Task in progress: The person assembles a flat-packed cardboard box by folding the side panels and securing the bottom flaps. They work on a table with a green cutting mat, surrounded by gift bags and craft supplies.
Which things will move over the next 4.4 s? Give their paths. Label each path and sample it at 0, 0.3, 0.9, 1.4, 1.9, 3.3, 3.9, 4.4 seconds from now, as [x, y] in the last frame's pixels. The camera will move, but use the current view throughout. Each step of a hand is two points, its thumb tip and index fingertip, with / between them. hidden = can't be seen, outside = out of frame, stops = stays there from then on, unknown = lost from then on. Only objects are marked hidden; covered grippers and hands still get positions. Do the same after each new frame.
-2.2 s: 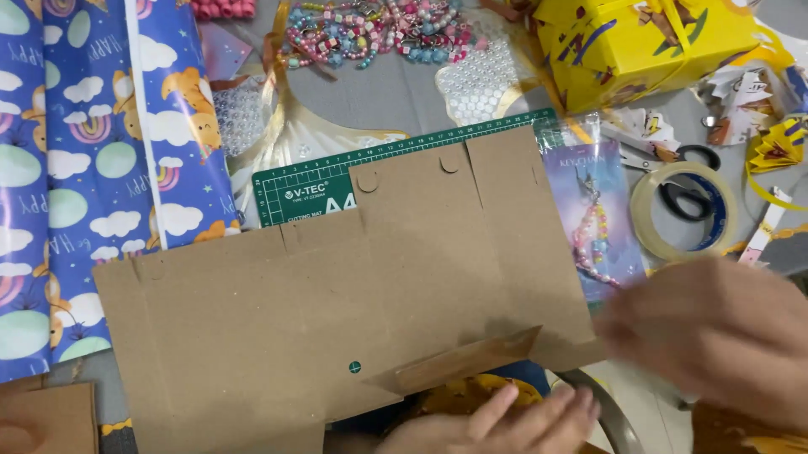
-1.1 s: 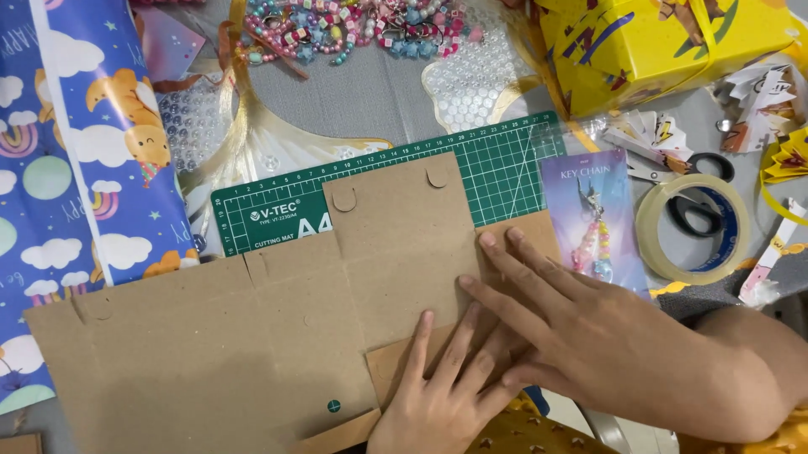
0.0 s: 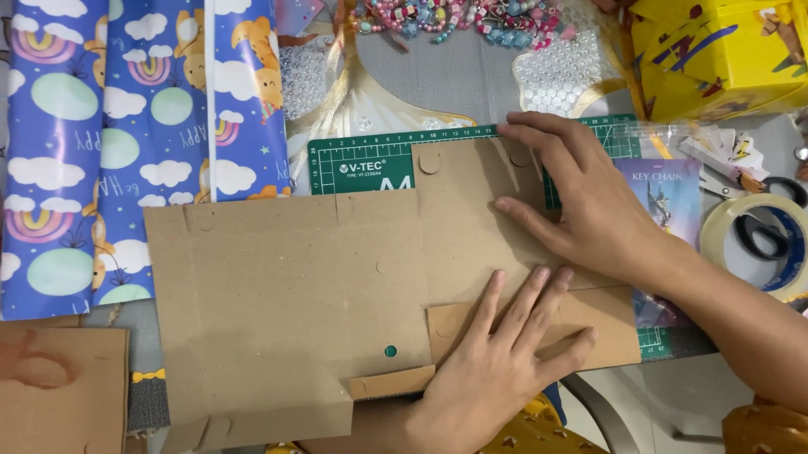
brown cardboard folding box: [385, 284] [390, 280] [398, 297] [396, 300] [388, 294] [405, 312] [401, 314] [387, 324]
left hand: [551, 361]/[592, 325] [550, 360]/[586, 328] [543, 349]/[583, 335] [557, 404]/[591, 340] [557, 410]/[589, 342] [373, 306]/[308, 240] [379, 319]/[271, 234] [448, 448]/[408, 370]
right hand: [499, 205]/[502, 131] [517, 188]/[514, 125] [533, 349]/[445, 265] [450, 272]/[412, 250] [396, 237]/[374, 191] [391, 288]/[364, 262] [391, 291]/[362, 262] [456, 294]/[429, 271]

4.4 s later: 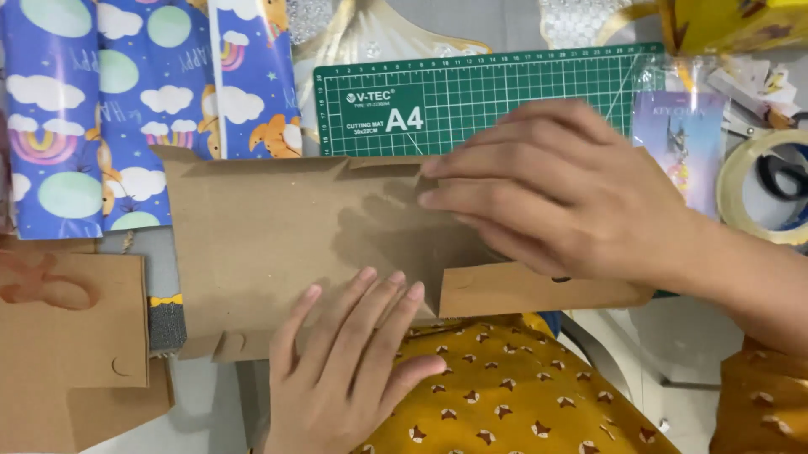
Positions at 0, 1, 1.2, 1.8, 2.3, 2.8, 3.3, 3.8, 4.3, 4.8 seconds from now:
brown cardboard folding box: [391, 246] [406, 234] [396, 228] [398, 227] [393, 229] [388, 229] [388, 232] [387, 236] [385, 237] [411, 230]
left hand: [447, 362]/[411, 292] [557, 355]/[566, 345] [568, 334]/[556, 318] [582, 331]/[607, 317] [565, 353]/[558, 313] [583, 379]/[547, 316] [551, 325]/[555, 318] [567, 315]/[561, 315] [569, 378]/[538, 314] [413, 374]/[387, 316]
right hand: [460, 217]/[433, 191] [596, 301]/[631, 294] [578, 330]/[562, 307] [605, 340]/[588, 328] [575, 337]/[574, 341] [570, 342]/[566, 363] [575, 351]/[564, 374] [588, 338]/[590, 337] [580, 316]/[587, 316] [630, 312]/[615, 318]

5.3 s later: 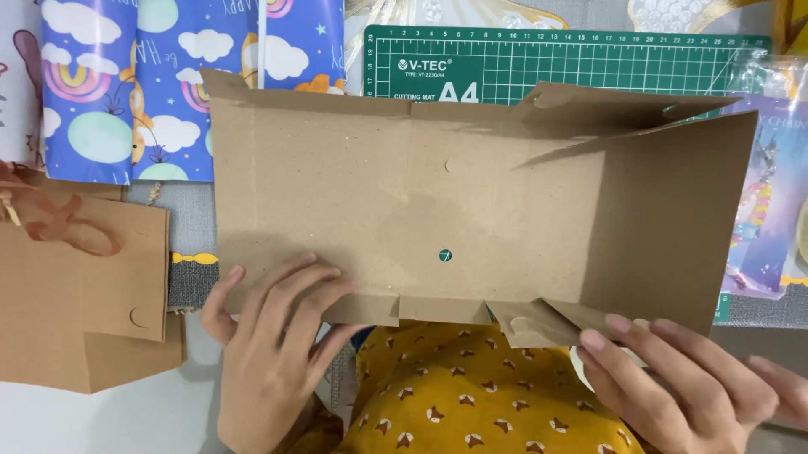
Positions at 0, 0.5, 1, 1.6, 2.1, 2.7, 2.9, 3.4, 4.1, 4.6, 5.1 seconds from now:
brown cardboard folding box: [461, 214] [467, 210] [491, 208] [514, 209] [500, 205] [542, 206] [545, 206] [539, 212] [538, 213] [544, 213] [546, 210]
left hand: [373, 320]/[347, 287] [427, 301]/[424, 304] [479, 310]/[477, 317] [497, 330]/[472, 316] [437, 302]/[426, 311] [540, 337]/[557, 329] [550, 344]/[563, 329] [556, 336]/[555, 336] [569, 342]/[555, 332] [575, 329]/[555, 338] [573, 332]/[556, 349]
right hand: [584, 343]/[600, 338] [584, 332]/[567, 326] [584, 353]/[559, 346] [644, 313]/[641, 319] [621, 333]/[605, 330] [608, 354]/[578, 343] [594, 348]/[570, 353] [583, 363]/[569, 378] [586, 362]/[567, 369] [598, 362]/[581, 378] [604, 362]/[569, 353]

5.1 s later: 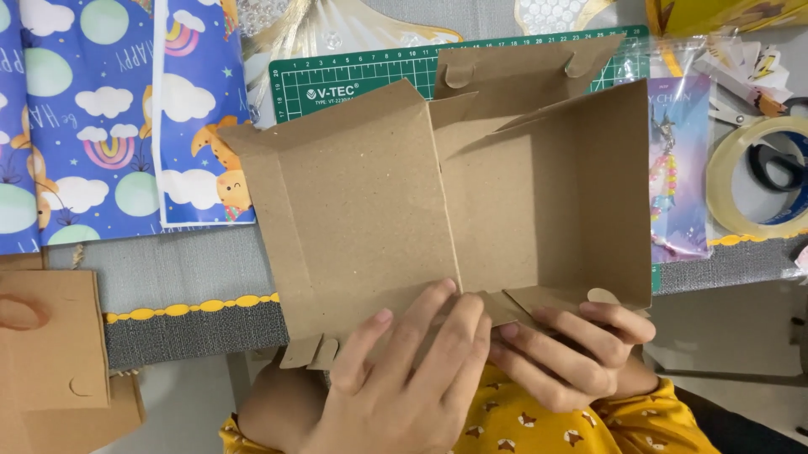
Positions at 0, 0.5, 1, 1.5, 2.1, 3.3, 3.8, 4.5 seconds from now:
brown cardboard folding box: [449, 208] [455, 207] [449, 207] [455, 204] [454, 205] [507, 237] [496, 161] [510, 190]
left hand: [482, 323]/[472, 342] [483, 339]/[487, 342] [480, 320]/[483, 341] [484, 321]/[490, 337] [495, 319]/[496, 344] [464, 401]/[487, 370] [517, 402]/[541, 335] [446, 357]/[437, 305]
right hand: [526, 346]/[496, 343] [531, 349]/[516, 356] [526, 350]/[509, 357] [527, 345]/[510, 349] [556, 359]/[512, 354] [763, 246]/[747, 252] [686, 266]/[639, 271] [531, 357]/[528, 356]

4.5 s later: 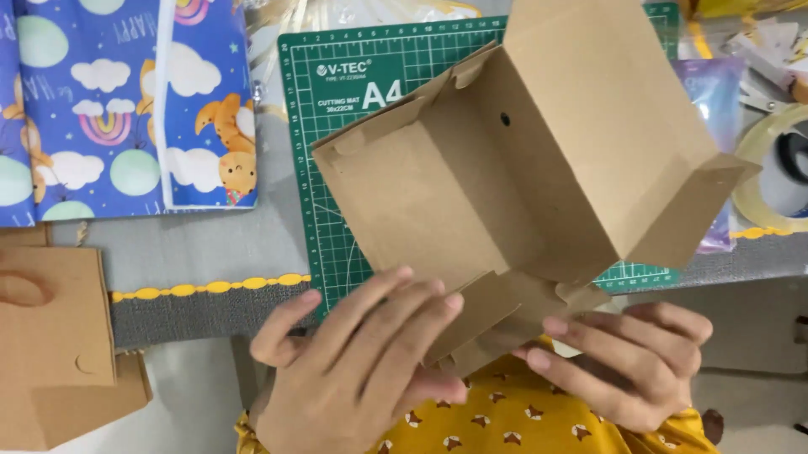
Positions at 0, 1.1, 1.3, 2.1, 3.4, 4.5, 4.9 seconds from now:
brown cardboard folding box: [524, 183] [501, 181] [501, 181] [498, 182] [488, 191] stops
left hand: [455, 354]/[446, 300] [430, 343]/[428, 368] [428, 338]/[427, 374] [469, 384]/[436, 377] [501, 329]/[502, 331] [511, 304]/[475, 333] [503, 302]/[472, 332]
right hand: [539, 354]/[537, 353] [471, 356]/[465, 363] [469, 350]/[467, 363] [490, 369]/[466, 346] [563, 341]/[540, 320] [526, 338]/[521, 345] [522, 340]/[519, 356]

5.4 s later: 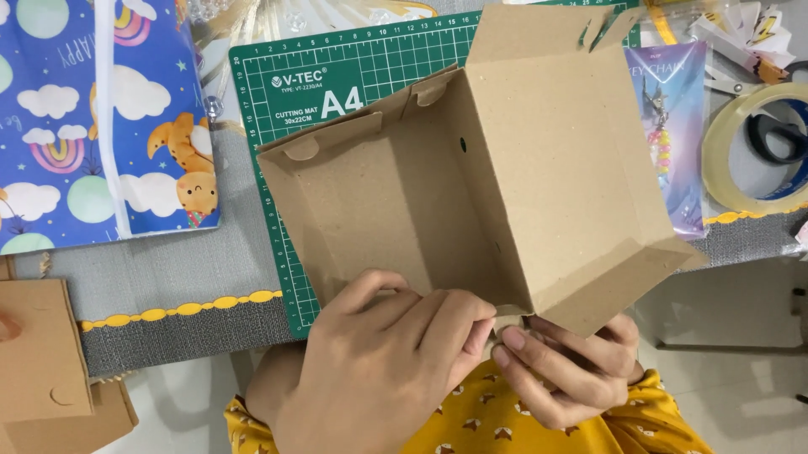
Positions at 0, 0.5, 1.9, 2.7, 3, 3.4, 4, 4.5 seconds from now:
brown cardboard folding box: [470, 189] [462, 182] [471, 187] [405, 197] [369, 198] [379, 210] [353, 226] [341, 221]
left hand: [487, 302]/[458, 330] [487, 307]/[478, 323] [476, 312]/[499, 286] [379, 384]/[381, 303] [435, 418]/[396, 343] [562, 340]/[548, 329] [544, 340]/[519, 335] [575, 345]/[540, 325]
right hand: [517, 341]/[506, 357] [519, 324]/[520, 336] [523, 320]/[520, 333] [490, 370]/[482, 388] [567, 380]/[594, 378] [611, 298]/[615, 298] [579, 370]/[575, 317] [550, 338]/[577, 342]

